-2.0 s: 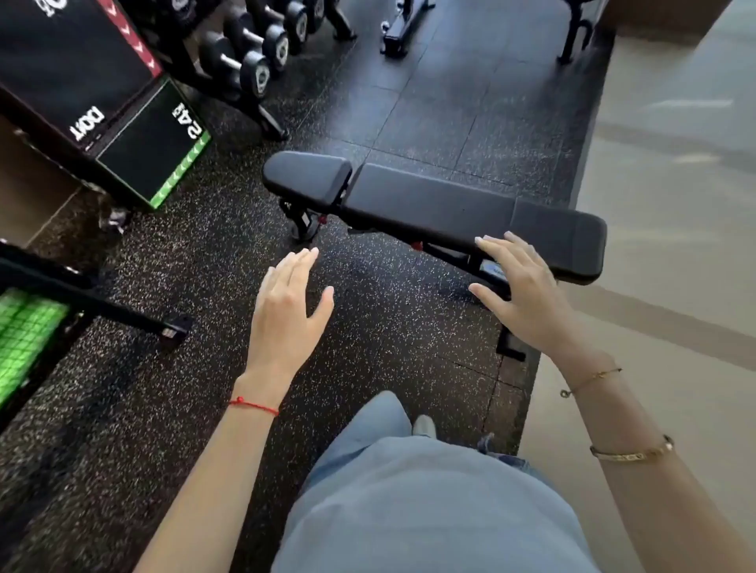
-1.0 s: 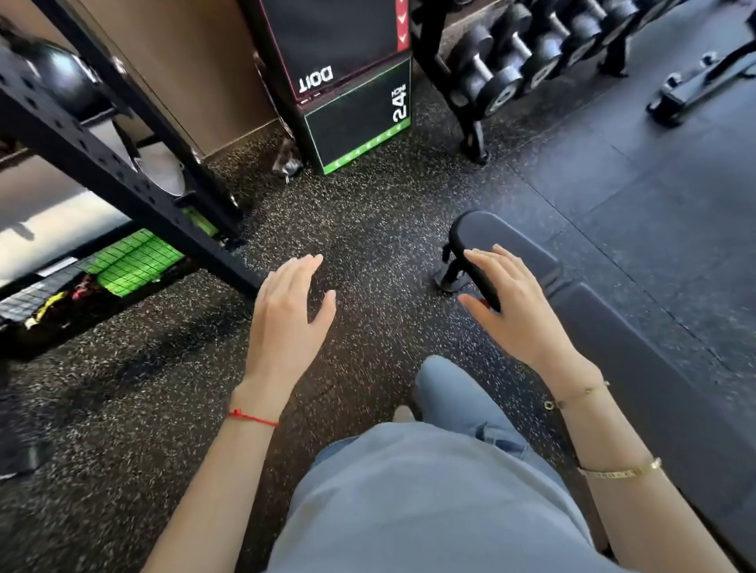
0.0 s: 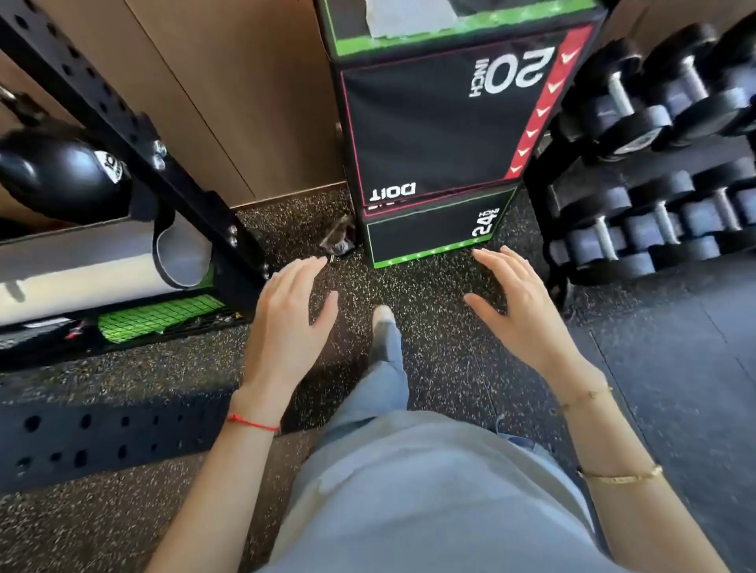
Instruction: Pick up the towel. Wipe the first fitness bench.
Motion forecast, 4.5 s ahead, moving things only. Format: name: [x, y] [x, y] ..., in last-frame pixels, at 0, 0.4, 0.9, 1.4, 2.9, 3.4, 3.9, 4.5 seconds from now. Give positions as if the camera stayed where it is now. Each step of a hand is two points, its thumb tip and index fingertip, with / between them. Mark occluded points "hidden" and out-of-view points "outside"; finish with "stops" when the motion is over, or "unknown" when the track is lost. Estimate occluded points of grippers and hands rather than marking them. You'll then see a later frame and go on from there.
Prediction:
white towel: [410, 14] [410, 14] [410, 14] [410, 14] [452, 49] [459, 176] [493, 403] outside
left hand: [330, 292]/[320, 259] [327, 106]/[320, 84] [357, 22]/[350, 8] [368, 19]/[361, 7] [394, 46]/[405, 38] [415, 116]/[431, 117] [452, 298]/[471, 298] [554, 452]/[575, 451]
right hand: [471, 296]/[479, 254] [437, 117]/[442, 85] [436, 31]/[441, 7] [406, 13]/outside [452, 55]/[463, 52] [454, 185]/[469, 184] [486, 423]/[511, 425] outside

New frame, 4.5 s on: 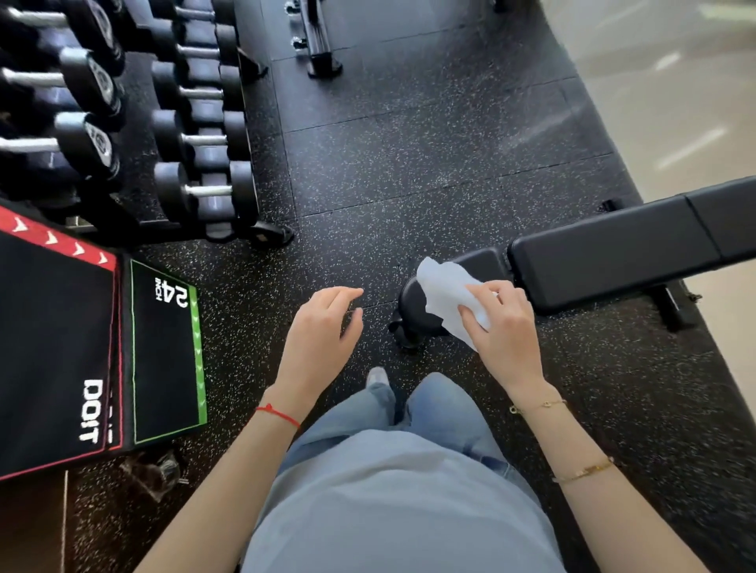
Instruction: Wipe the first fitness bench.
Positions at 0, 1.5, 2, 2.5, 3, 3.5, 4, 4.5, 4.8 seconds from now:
white towel: [451, 298] [456, 300] [475, 310] [476, 297] [486, 284] [482, 280] [481, 277] [475, 279] [459, 294]
left hand: [356, 312]/[357, 293] [418, 309]/[413, 296] [418, 303]/[411, 288] [418, 304]/[413, 288] [417, 303]/[412, 288] [422, 303]/[412, 288] [426, 304]/[412, 288] [428, 306]/[418, 291] [429, 307]/[419, 292]
right hand: [467, 308]/[471, 292] [449, 314]/[440, 300] [466, 323]/[455, 307] [467, 307]/[459, 292] [474, 287]/[470, 273] [467, 286]/[462, 269] [468, 283]/[464, 267] [461, 285]/[456, 269] [449, 308]/[438, 292]

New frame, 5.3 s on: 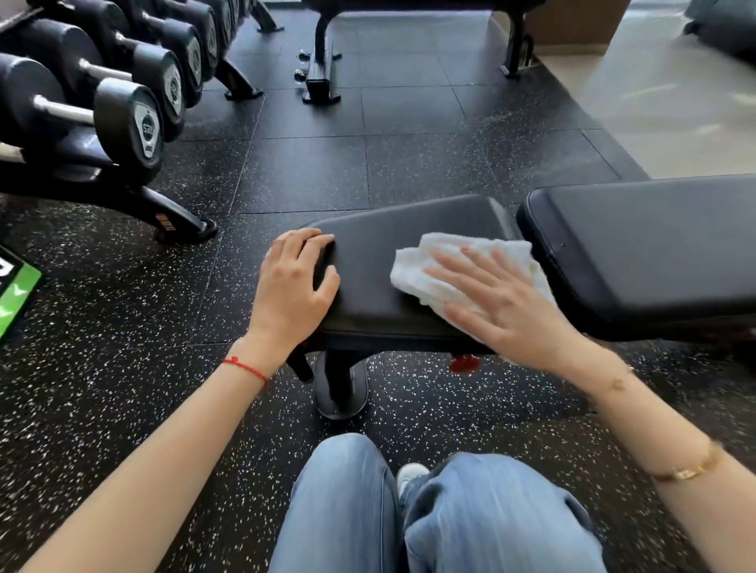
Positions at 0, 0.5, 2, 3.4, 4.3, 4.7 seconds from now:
white towel: [469, 280] [456, 314] [419, 236] [439, 219] [401, 305] [490, 277]
left hand: [332, 267]/[327, 239] [325, 264]/[329, 239] [317, 261]/[316, 237] [335, 266]/[317, 237] [322, 265]/[320, 237] [326, 265]/[320, 237]
right hand: [446, 304]/[429, 265] [435, 353]/[419, 307] [381, 236]/[377, 203] [406, 215]/[403, 192] [368, 341]/[357, 292] [458, 268]/[455, 228]

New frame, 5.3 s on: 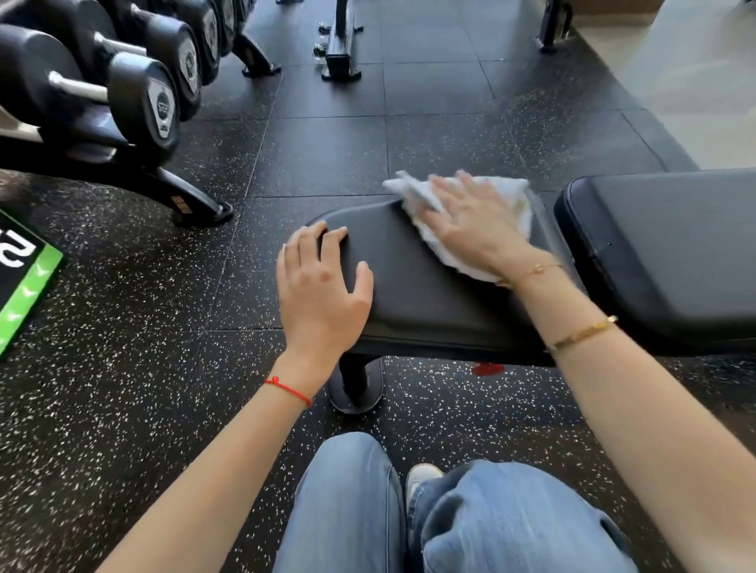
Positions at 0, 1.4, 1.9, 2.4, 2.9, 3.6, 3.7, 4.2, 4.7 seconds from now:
white towel: [464, 220] [502, 223] [508, 231] [478, 306] [466, 304] [473, 263] [501, 272] [579, 252] [629, 237]
left hand: [359, 263]/[338, 233] [358, 265]/[338, 232] [360, 265]/[339, 233] [355, 263]/[343, 235] [355, 265]/[341, 236] [359, 267]/[343, 236] [357, 264]/[342, 233] [480, 265]/[468, 225] [552, 264]/[534, 228]
right hand: [421, 209]/[419, 180] [463, 211]/[458, 177] [475, 225]/[468, 191] [439, 354]/[428, 294] [423, 349]/[421, 289] [433, 258]/[424, 225] [457, 268]/[448, 233] [578, 265]/[575, 229] [589, 241]/[570, 209]

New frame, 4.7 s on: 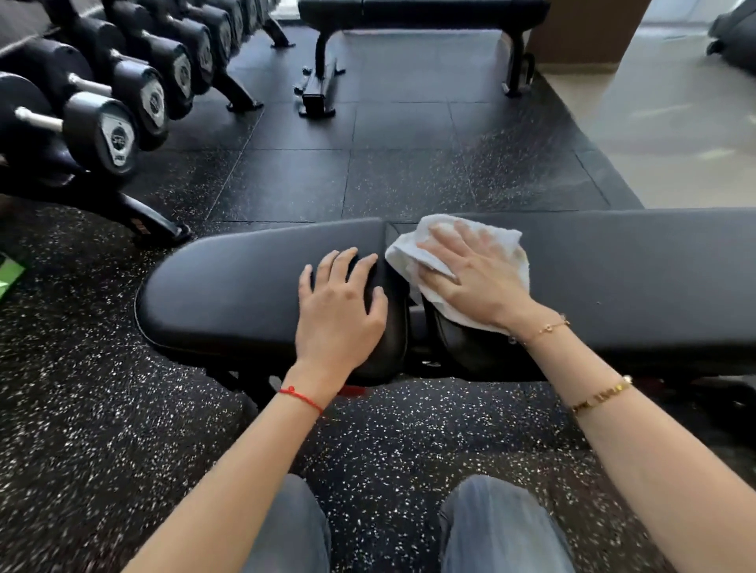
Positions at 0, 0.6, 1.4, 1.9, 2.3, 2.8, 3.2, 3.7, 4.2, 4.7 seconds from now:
white towel: [461, 267] [506, 299] [494, 278] [484, 270] [504, 249] [499, 257] [538, 243] [529, 247] [539, 248] [547, 251]
right hand: [420, 269]/[415, 240] [479, 294]/[455, 264] [470, 272]/[459, 235] [459, 265]/[447, 232] [484, 237]/[478, 209] [474, 249]/[466, 221] [512, 228]/[506, 205] [503, 236]/[494, 210] [513, 237]/[502, 211] [520, 241]/[508, 214]

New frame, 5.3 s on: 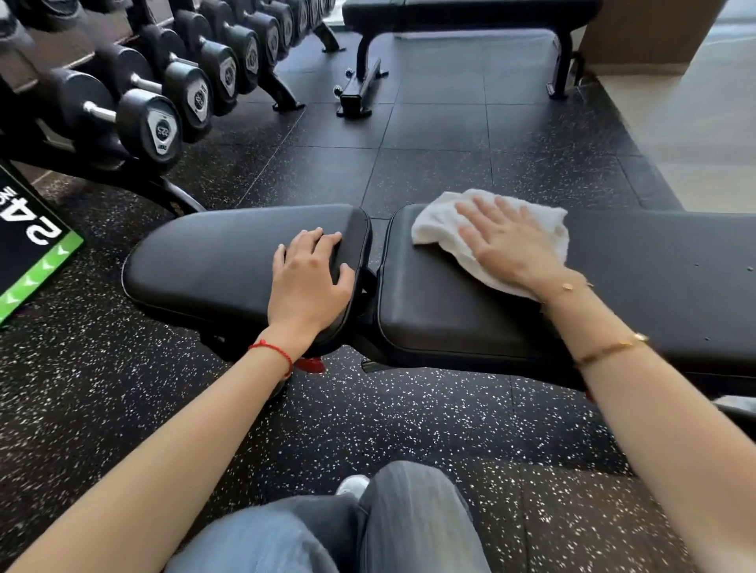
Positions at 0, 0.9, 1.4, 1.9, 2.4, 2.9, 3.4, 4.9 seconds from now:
white towel: [493, 236] [546, 276] [559, 252] [552, 249] [582, 248] [629, 252] [716, 255] [689, 341]
left hand: [342, 263]/[334, 232] [445, 263]/[438, 232] [443, 267]/[440, 240] [441, 267]/[440, 239] [441, 268]/[439, 239] [476, 271]/[469, 250] [543, 284]/[529, 254] [515, 285]/[509, 267]
right hand: [462, 226]/[459, 201] [517, 264]/[515, 232] [534, 247]/[521, 221] [528, 242]/[518, 216] [555, 239]/[545, 212] [600, 237]/[588, 213] [689, 234]/[679, 210] [655, 364]/[622, 305]

